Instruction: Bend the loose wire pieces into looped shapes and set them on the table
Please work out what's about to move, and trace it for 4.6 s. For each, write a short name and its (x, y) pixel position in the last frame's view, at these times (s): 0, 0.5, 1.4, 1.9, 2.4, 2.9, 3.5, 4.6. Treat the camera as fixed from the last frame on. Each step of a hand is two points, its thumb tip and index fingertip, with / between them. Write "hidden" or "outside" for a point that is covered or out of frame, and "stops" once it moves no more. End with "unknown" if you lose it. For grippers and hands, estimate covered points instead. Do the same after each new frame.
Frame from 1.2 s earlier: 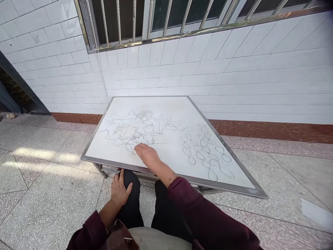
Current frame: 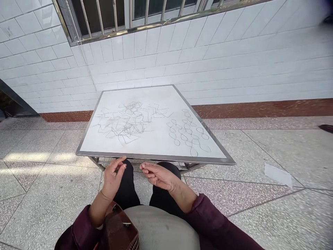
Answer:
thin dark wire piece: (136, 166) (145, 173) (153, 179) (153, 182) (155, 181) (154, 184) (153, 184) (145, 186)
left hand: (123, 165)/(125, 158) (131, 163)/(131, 152) (131, 165)/(133, 159) (138, 172)/(139, 162) (136, 168)/(137, 161) (140, 166)/(140, 158) (140, 167)/(137, 156) (140, 170)/(137, 161)
right hand: (140, 165)/(141, 167) (147, 172)/(148, 177) (149, 169)/(145, 170) (147, 172)/(143, 173) (149, 170)/(146, 170) (147, 171)/(144, 171) (145, 171)/(145, 175) (140, 177)/(139, 181)

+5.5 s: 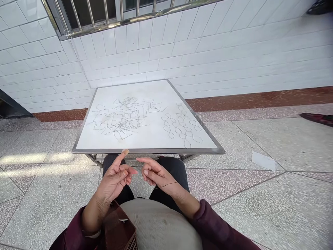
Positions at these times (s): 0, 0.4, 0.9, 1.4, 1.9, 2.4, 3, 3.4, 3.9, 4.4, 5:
thin dark wire piece: (147, 178) (147, 176) (145, 177) (145, 179) (149, 173) (151, 171) (145, 158) (136, 160) (138, 158) stops
left hand: (128, 170)/(127, 151) (134, 171)/(126, 150) (134, 166)/(114, 146) (134, 172)/(135, 161) (137, 173)/(143, 158) (139, 172)/(148, 158) (129, 159)/(131, 141) (130, 159)/(130, 142) (130, 156)/(129, 142) (133, 156)/(134, 143) (135, 159)/(144, 144)
right hand: (143, 169)/(136, 160) (143, 167)/(135, 158) (139, 168)/(132, 158) (139, 173)/(131, 165) (146, 163)/(135, 168) (148, 159)/(142, 166) (155, 150)/(149, 151) (139, 161)/(137, 164) (144, 154)/(141, 160) (145, 156)/(146, 160) (139, 159)/(137, 157)

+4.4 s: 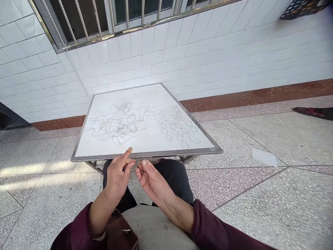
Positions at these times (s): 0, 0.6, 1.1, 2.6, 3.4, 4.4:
left hand: (131, 162)/(131, 148) (133, 164)/(140, 149) (133, 165)/(141, 149) (136, 166)/(135, 156) (142, 175)/(135, 157) (140, 175)/(132, 157)
right hand: (143, 161)/(144, 165) (137, 164)/(135, 163) (135, 165)/(131, 161) (143, 161)/(141, 164) (140, 168)/(137, 173) (140, 165)/(140, 167)

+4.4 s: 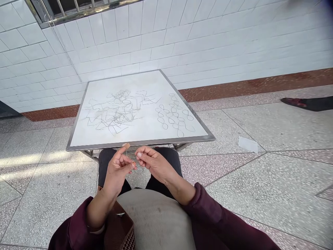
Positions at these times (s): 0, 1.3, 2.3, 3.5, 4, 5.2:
thin dark wire piece: (132, 155) (129, 157) (129, 157) (132, 159) (132, 160) (134, 163)
left hand: (137, 162)/(129, 145) (131, 159)/(127, 147) (131, 159)/(127, 148) (135, 160)/(127, 148) (135, 164)/(126, 146) (140, 171)/(133, 152)
right hand: (136, 153)/(136, 154) (134, 162)/(130, 153) (131, 158)/(130, 159) (134, 156)/(134, 158) (133, 157)/(130, 154) (136, 158)/(130, 162)

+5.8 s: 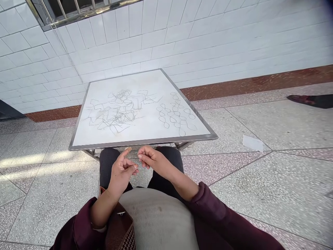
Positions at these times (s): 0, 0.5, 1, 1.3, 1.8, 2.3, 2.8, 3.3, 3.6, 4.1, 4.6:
left hand: (138, 164)/(131, 149) (138, 164)/(132, 150) (138, 164)/(132, 150) (137, 164)/(130, 149) (138, 163)/(131, 149) (136, 162)/(128, 147) (138, 164)/(133, 149) (138, 164)/(130, 147) (138, 167)/(128, 148) (140, 171)/(130, 150) (140, 173)/(133, 152)
right hand: (138, 155)/(140, 157) (137, 155)/(140, 156) (136, 156)/(138, 159) (137, 154)/(136, 158) (136, 154)/(137, 156) (137, 153)/(134, 155) (138, 157)/(137, 157) (137, 156)/(134, 159) (133, 159)/(131, 157) (132, 161)/(131, 163) (133, 162)/(133, 167)

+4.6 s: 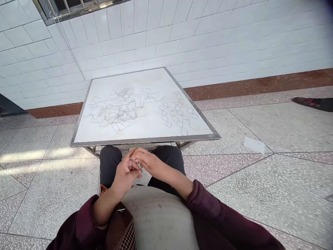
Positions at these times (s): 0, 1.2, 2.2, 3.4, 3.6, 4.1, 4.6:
thin dark wire piece: (138, 165) (140, 165) (131, 169) (130, 169) (131, 168) (130, 171) (130, 166)
left hand: (142, 170)/(135, 150) (138, 166)/(131, 151) (128, 169)/(122, 155) (130, 168)/(127, 155) (130, 168)/(129, 158) (132, 172)/(131, 158) (129, 165)/(128, 154)
right hand: (135, 159)/(134, 165) (138, 158)/(138, 162) (131, 167)/(129, 165) (127, 165)/(131, 167) (128, 164)/(131, 167) (128, 168)/(131, 172) (130, 165)/(131, 168)

